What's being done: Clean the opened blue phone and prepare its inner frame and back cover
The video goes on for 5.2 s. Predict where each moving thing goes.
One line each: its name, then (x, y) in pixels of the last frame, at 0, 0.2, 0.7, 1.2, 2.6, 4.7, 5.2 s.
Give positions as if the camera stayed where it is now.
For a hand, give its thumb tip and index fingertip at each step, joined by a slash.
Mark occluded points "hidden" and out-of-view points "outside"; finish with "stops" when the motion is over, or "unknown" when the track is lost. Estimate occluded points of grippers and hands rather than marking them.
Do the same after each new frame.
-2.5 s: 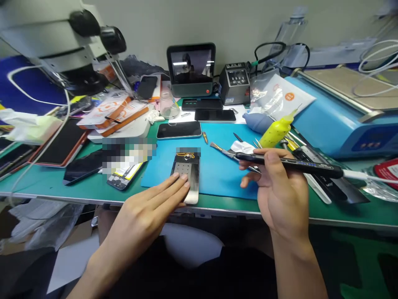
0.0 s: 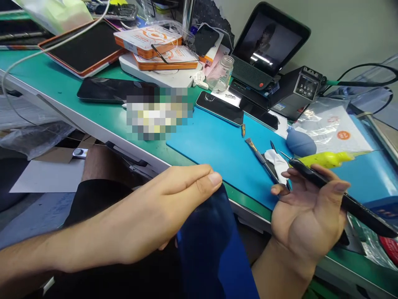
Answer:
blue phone back cover: (215, 253) (212, 254) (211, 245) (201, 255) (226, 133) (203, 145) (205, 147)
black corded rotary pen tool: (342, 199) (336, 196) (327, 189) (329, 191) (342, 198) hidden hidden
left hand: (212, 198)/(205, 203) (214, 199)/(209, 206) (211, 186)/(192, 214) (241, 216)/(200, 221) (236, 100)/(219, 120) (186, 169)/(192, 156) (190, 154)/(191, 153)
right hand: (360, 178)/(313, 166) (356, 177)/(312, 165) (347, 175)/(309, 164) (329, 171)/(310, 165) (355, 178)/(314, 167) unknown

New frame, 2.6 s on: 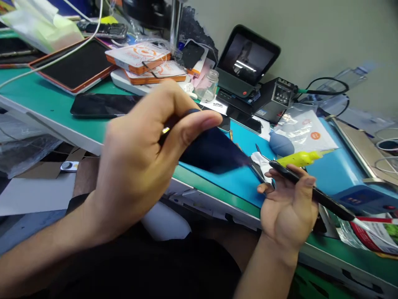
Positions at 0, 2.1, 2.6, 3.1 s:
blue phone back cover: (208, 148) (194, 153) (196, 155) (203, 161)
left hand: (213, 123)/(203, 137) (179, 176)/(184, 163) (183, 162)/(184, 161) (197, 184)/(214, 173)

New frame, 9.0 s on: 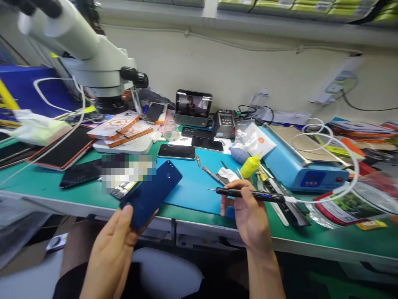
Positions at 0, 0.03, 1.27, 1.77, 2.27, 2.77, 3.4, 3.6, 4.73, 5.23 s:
blue phone back cover: (152, 193) (152, 194) (159, 215) (175, 185) (177, 177) (180, 193) (185, 190) (185, 188) hidden hidden
black corded rotary pen tool: (250, 194) (250, 194) (273, 207) (294, 191) (276, 166) (276, 181) stops
left hand: (132, 208)/(137, 201) (132, 207)/(137, 200) (142, 228)/(143, 210) (168, 181)/(167, 166) (164, 175)/(169, 171) (163, 207)/(177, 201) (171, 207)/(173, 193) (172, 207)/(176, 191) unknown
right hand: (242, 187)/(228, 188) (242, 186)/(228, 188) (287, 193)/(254, 207) (276, 192)/(281, 204) (267, 173)/(277, 168) (263, 179)/(272, 174) (214, 187)/(210, 186) (209, 187)/(206, 185) unknown

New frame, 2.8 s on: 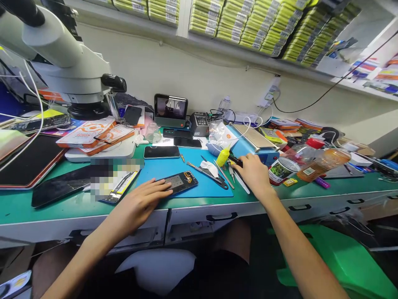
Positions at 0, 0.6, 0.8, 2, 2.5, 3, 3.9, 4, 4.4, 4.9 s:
white cleaning cloth: (210, 168) (210, 168) (210, 168) (210, 168) (210, 168) (210, 168) (202, 162) (182, 171) (154, 179) (210, 174)
left hand: (161, 199)/(172, 192) (167, 198)/(167, 186) (168, 198)/(170, 184) unknown
right hand: (233, 165)/(238, 160) (200, 176)/(197, 175) (196, 177)/(193, 176) unknown

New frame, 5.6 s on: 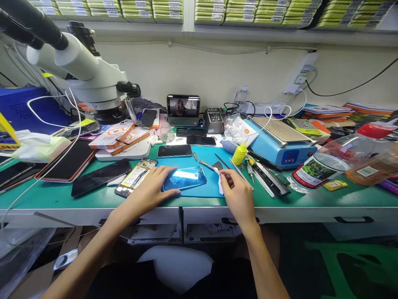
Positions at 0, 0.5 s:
blue phone back cover: (185, 179) (181, 170)
left hand: (179, 187)/(176, 169) (176, 173)/(171, 174)

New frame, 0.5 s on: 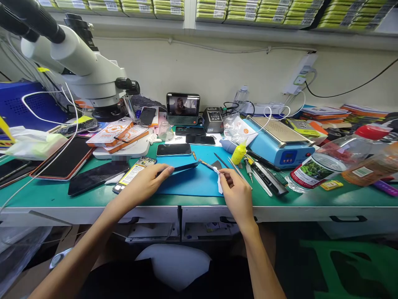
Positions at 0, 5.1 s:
blue phone back cover: (180, 169) (183, 178)
white cleaning cloth: (219, 179) (234, 178)
yellow squeeze bottle: (239, 154) (228, 144)
right hand: (217, 173)/(219, 172) (225, 142)/(228, 138)

